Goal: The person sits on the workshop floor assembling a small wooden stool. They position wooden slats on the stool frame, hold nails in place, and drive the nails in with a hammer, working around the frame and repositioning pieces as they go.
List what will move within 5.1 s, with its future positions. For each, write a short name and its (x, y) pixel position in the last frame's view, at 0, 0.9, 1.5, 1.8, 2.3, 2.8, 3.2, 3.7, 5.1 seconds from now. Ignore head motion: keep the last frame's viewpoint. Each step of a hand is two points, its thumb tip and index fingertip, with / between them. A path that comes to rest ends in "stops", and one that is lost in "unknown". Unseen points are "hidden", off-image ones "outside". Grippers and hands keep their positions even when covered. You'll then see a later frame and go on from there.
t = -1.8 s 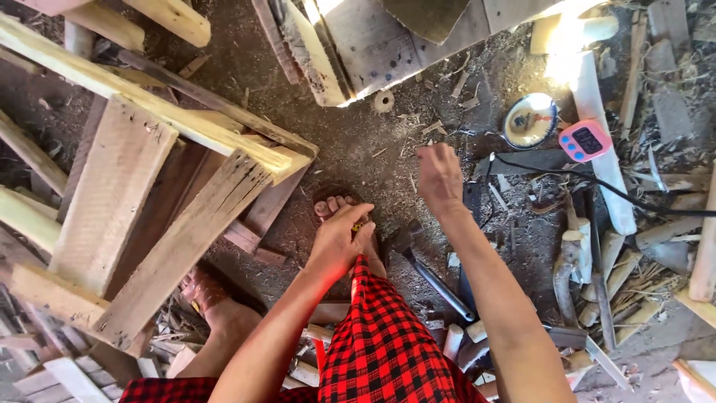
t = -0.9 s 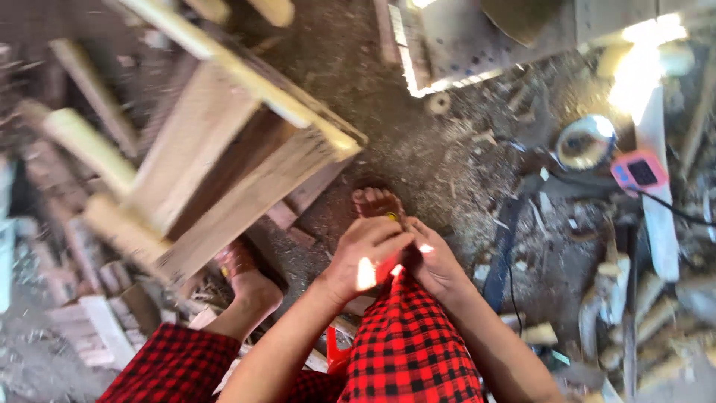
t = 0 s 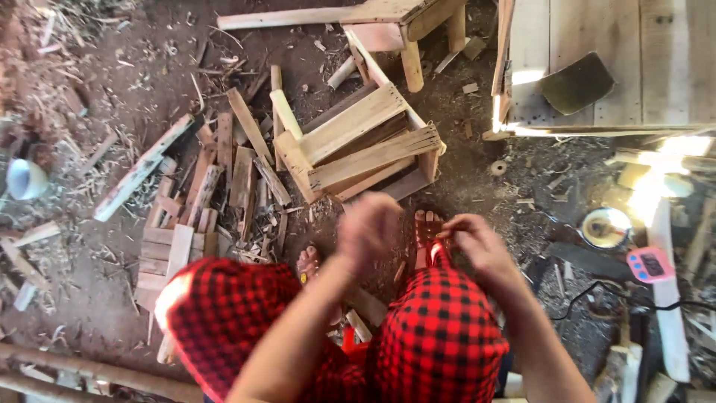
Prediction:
unfinished slatted wooden stool: (358, 140) (393, 130) (395, 128) (389, 122) (389, 126) (390, 129) (390, 129) (389, 129) (393, 121)
black-handled claw hammer: hidden hidden (593, 346) (438, 241) (399, 203) (404, 211) (409, 212) (390, 196) (386, 282)
left hand: (390, 212)/(395, 207) (355, 171)/(357, 172) (361, 169)/(363, 165) (348, 169)/(350, 167) (336, 167)/(340, 166) (343, 168)/(344, 169) (347, 169)/(345, 171) (350, 171)/(346, 173) (355, 167)/(351, 167)
right hand: (460, 238)/(448, 229) (545, 257)/(548, 245) (593, 348)/(582, 324) (423, 230)/(424, 211) (379, 186)/(383, 177) (387, 198)/(400, 178) (393, 200)/(400, 177) (373, 188)/(374, 174) (359, 170)/(364, 154)

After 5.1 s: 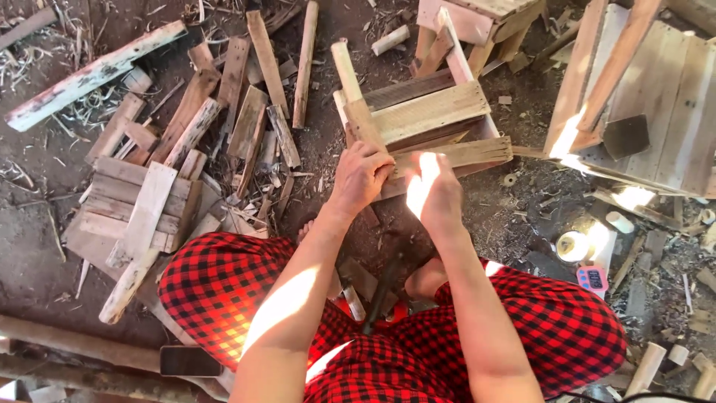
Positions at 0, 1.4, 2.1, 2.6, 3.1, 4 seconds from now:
unfinished slatted wooden stool: (423, 121) (434, 50) (466, 140) (468, 128) (462, 112) (434, 113)
round wooden stick: (304, 64) (286, 73) (382, 218) (387, 202) (395, 187) (380, 184)
left hand: (395, 167)/(392, 167) (262, 119)/(266, 100) (388, 211)/(375, 202) (380, 206)/(369, 193) (397, 198)/(389, 188) (383, 192)/(374, 193)
right hand: (409, 174)/(417, 159) (385, 156)/(390, 155) (389, 166)/(393, 168) (391, 161)/(394, 166) (394, 159)/(398, 164) (396, 144)/(401, 146)

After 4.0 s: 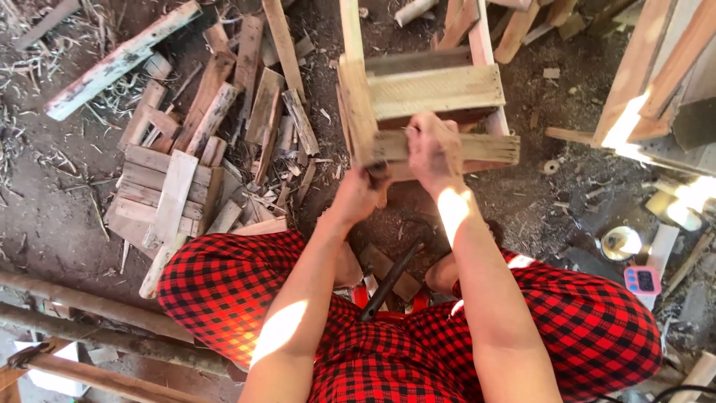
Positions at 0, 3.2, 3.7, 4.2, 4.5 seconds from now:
unfinished slatted wooden stool: (431, 101) (411, 109) stops
round wooden stick: (377, 179) (359, 201) stops
right hand: (406, 127)/(412, 129) (391, 135)/(396, 130) (374, 181)/(376, 173) (380, 170)/(382, 151) (386, 170)/(388, 160)

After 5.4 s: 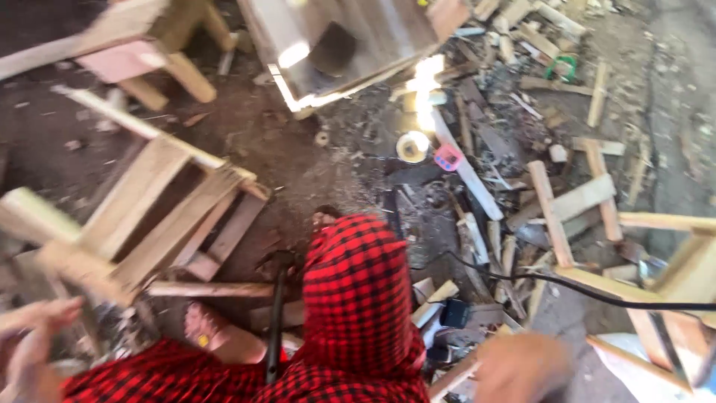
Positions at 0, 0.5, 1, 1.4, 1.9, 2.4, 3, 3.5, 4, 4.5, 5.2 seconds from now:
pink digital timer: (447, 157) (447, 157) (438, 139) (455, 85) (393, 5) (392, 3) stops
short dark metal pipe: hidden hidden hidden hidden hidden hidden hidden hidden hidden (370, 97) (190, 281)
small nail: hidden hidden hidden hidden (83, 301) (87, 301) (92, 293) hidden hidden hidden (103, 328)
right hand: (469, 315)/(449, 309) (459, 156)/(464, 148) (446, 153)/(449, 153) (466, 108)/(467, 99) (413, 13)/(409, 5) (418, 15)/outside (507, 142)/(511, 126) (382, 237)/(384, 232) (408, 95)/(406, 96) (379, 120)/(371, 106) (184, 296)/(181, 276)

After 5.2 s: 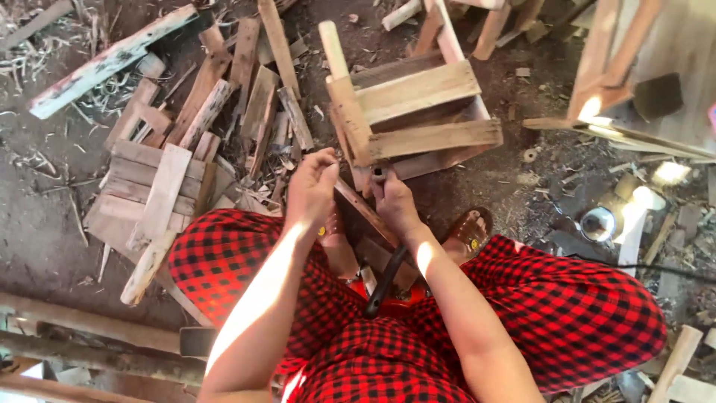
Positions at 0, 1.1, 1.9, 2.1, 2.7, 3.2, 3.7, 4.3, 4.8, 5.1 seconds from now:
unfinished slatted wooden stool: (412, 106) (412, 106) (412, 106) (420, 92) (416, 97) (420, 97) (411, 94) (404, 98) stops
black-handled claw hammer: (392, 269) (392, 269) (392, 269) (392, 269) (392, 269) (392, 269) (392, 269) (412, 262) (440, 181) (411, 159)
short dark metal pipe: (379, 178) (369, 169) (376, 167) (390, 160) (386, 157) (384, 158) hidden hidden hidden hidden
small nail: (337, 160) (350, 126) (357, 120) (361, 124) (369, 139) (363, 143) (367, 125) (362, 130) stops
left hand: (334, 170)/(335, 166) (348, 128)/(349, 128) (354, 119)/(355, 118) (361, 121)/(361, 119) (370, 143)/(372, 141) (360, 143)/(363, 140) (367, 127)/(367, 125) (366, 130)/(363, 129) (371, 134)/(368, 133) (368, 137)/(365, 134)
right hand: (367, 184)/(376, 169) (361, 180)/(374, 161) (372, 169)/(379, 169) (374, 167)/(380, 153) (372, 166)/(382, 155) (368, 166)/(377, 157) (396, 185)/(398, 171) (403, 242)/(405, 245) (428, 189)/(450, 151) (406, 164)/(412, 131)

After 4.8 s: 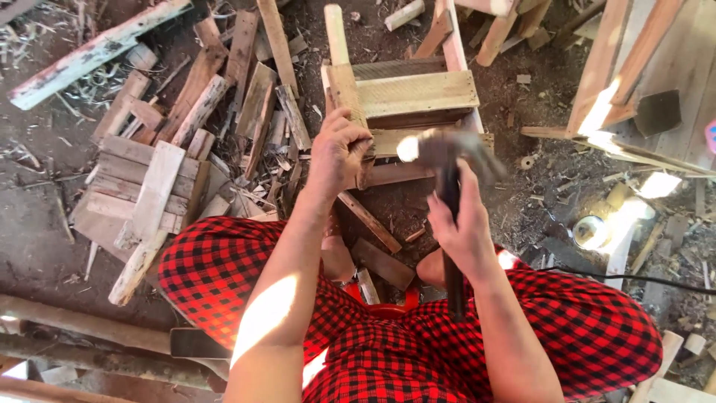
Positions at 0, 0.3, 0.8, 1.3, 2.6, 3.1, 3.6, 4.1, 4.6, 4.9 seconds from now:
black-handled claw hammer: (450, 201) (417, 173) (415, 172) (415, 165) (408, 167) (407, 171) (406, 169) (407, 170) (421, 163) (421, 169)
left hand: (372, 140)/(369, 139) (369, 144)/(366, 140) (364, 145)/(362, 142) (372, 158)/(366, 121) (360, 141)/(361, 138) (361, 140)/(365, 136) (364, 143)/(365, 139) (366, 140)/(366, 135) (362, 142)/(365, 125) (373, 139)/(370, 123)
right hand: (431, 203)/(455, 165) (409, 176)/(416, 141) (409, 184)/(404, 147) (412, 183)/(417, 132) (413, 179)/(407, 138) (416, 182)/(412, 142) (416, 185)/(408, 144) (412, 186)/(416, 154) (425, 180)/(429, 139) (429, 186)/(429, 147)

